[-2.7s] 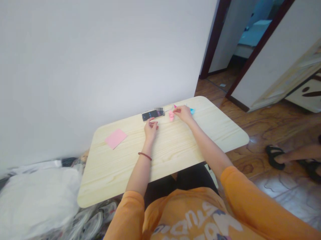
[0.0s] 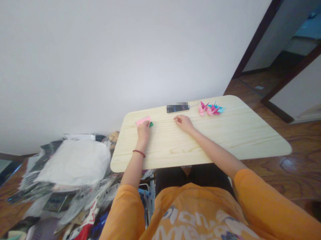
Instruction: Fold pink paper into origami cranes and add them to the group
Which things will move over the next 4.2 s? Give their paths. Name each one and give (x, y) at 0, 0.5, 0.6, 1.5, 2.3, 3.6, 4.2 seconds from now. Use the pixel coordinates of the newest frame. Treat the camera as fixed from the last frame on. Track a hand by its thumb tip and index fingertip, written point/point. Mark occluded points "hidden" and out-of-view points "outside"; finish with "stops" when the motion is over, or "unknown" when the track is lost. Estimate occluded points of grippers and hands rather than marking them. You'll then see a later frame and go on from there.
pink square paper sheet: (144, 121) (146, 121) (147, 121) (146, 120) (148, 119) (177, 118) (179, 120)
left hand: (149, 124)/(152, 123) (151, 125)/(149, 124) (150, 124)/(148, 123) (146, 121)/(146, 118) (148, 118)/(144, 119) (174, 118)/(170, 116) (178, 121)/(173, 114)
right hand: (177, 122)/(174, 120) (177, 122)/(173, 120) (177, 122)/(173, 120) (177, 121)/(173, 120) (176, 121)/(173, 119) (183, 123)/(179, 115) (182, 123)/(182, 121)

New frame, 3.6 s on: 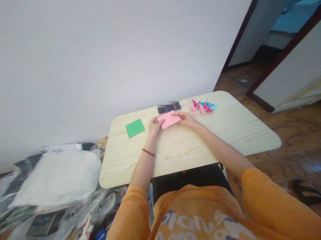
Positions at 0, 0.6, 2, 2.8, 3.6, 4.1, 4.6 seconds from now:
pink square paper sheet: (169, 119) (171, 122) (175, 121) (174, 126) stops
left hand: (166, 119)/(162, 117) (171, 122)/(164, 115) (173, 120)/(169, 117) (170, 118)/(169, 115) (171, 118)/(169, 116) (172, 121)/(170, 117) (172, 121)/(169, 120)
right hand: (176, 124)/(171, 115) (175, 124)/(175, 122) (174, 120)/(173, 116) (173, 124)/(171, 121) stops

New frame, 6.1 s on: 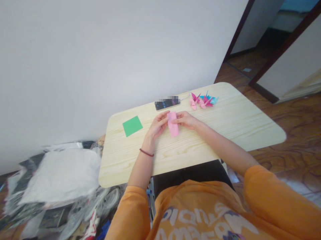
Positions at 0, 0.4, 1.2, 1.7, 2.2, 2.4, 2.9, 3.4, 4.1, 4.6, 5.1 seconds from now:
pink square paper sheet: (173, 123) (173, 124) (173, 120) (170, 117) (170, 117) (170, 117) (171, 117) (171, 117) (171, 116) (171, 117) (169, 115)
left hand: (169, 118)/(169, 112) (169, 118)/(168, 113) (170, 117)/(166, 114) (167, 114)/(163, 115) (167, 114)/(165, 112) (167, 114)/(165, 112) (167, 115)/(167, 112) (167, 114)/(166, 110) (167, 114)/(165, 108) (168, 115)/(165, 110) (165, 113)/(160, 109)
right hand: (171, 123)/(170, 120) (172, 123)/(170, 120) (172, 118)/(172, 115) (170, 122)/(171, 120) (170, 122)/(171, 119) (170, 122)/(171, 119) (170, 122)/(172, 119) (170, 122)/(172, 119) (170, 122)/(172, 120) (172, 113)/(176, 118) (170, 114)/(176, 119)

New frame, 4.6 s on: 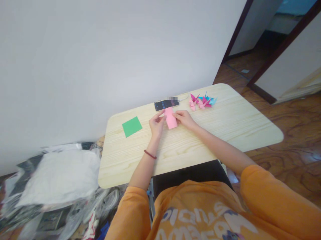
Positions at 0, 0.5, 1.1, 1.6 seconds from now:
pink square paper sheet: (171, 118) (168, 116) (165, 115) (172, 119)
left hand: (167, 116)/(164, 110) (164, 114)/(160, 110) (161, 113)/(156, 110) (168, 117)/(165, 112)

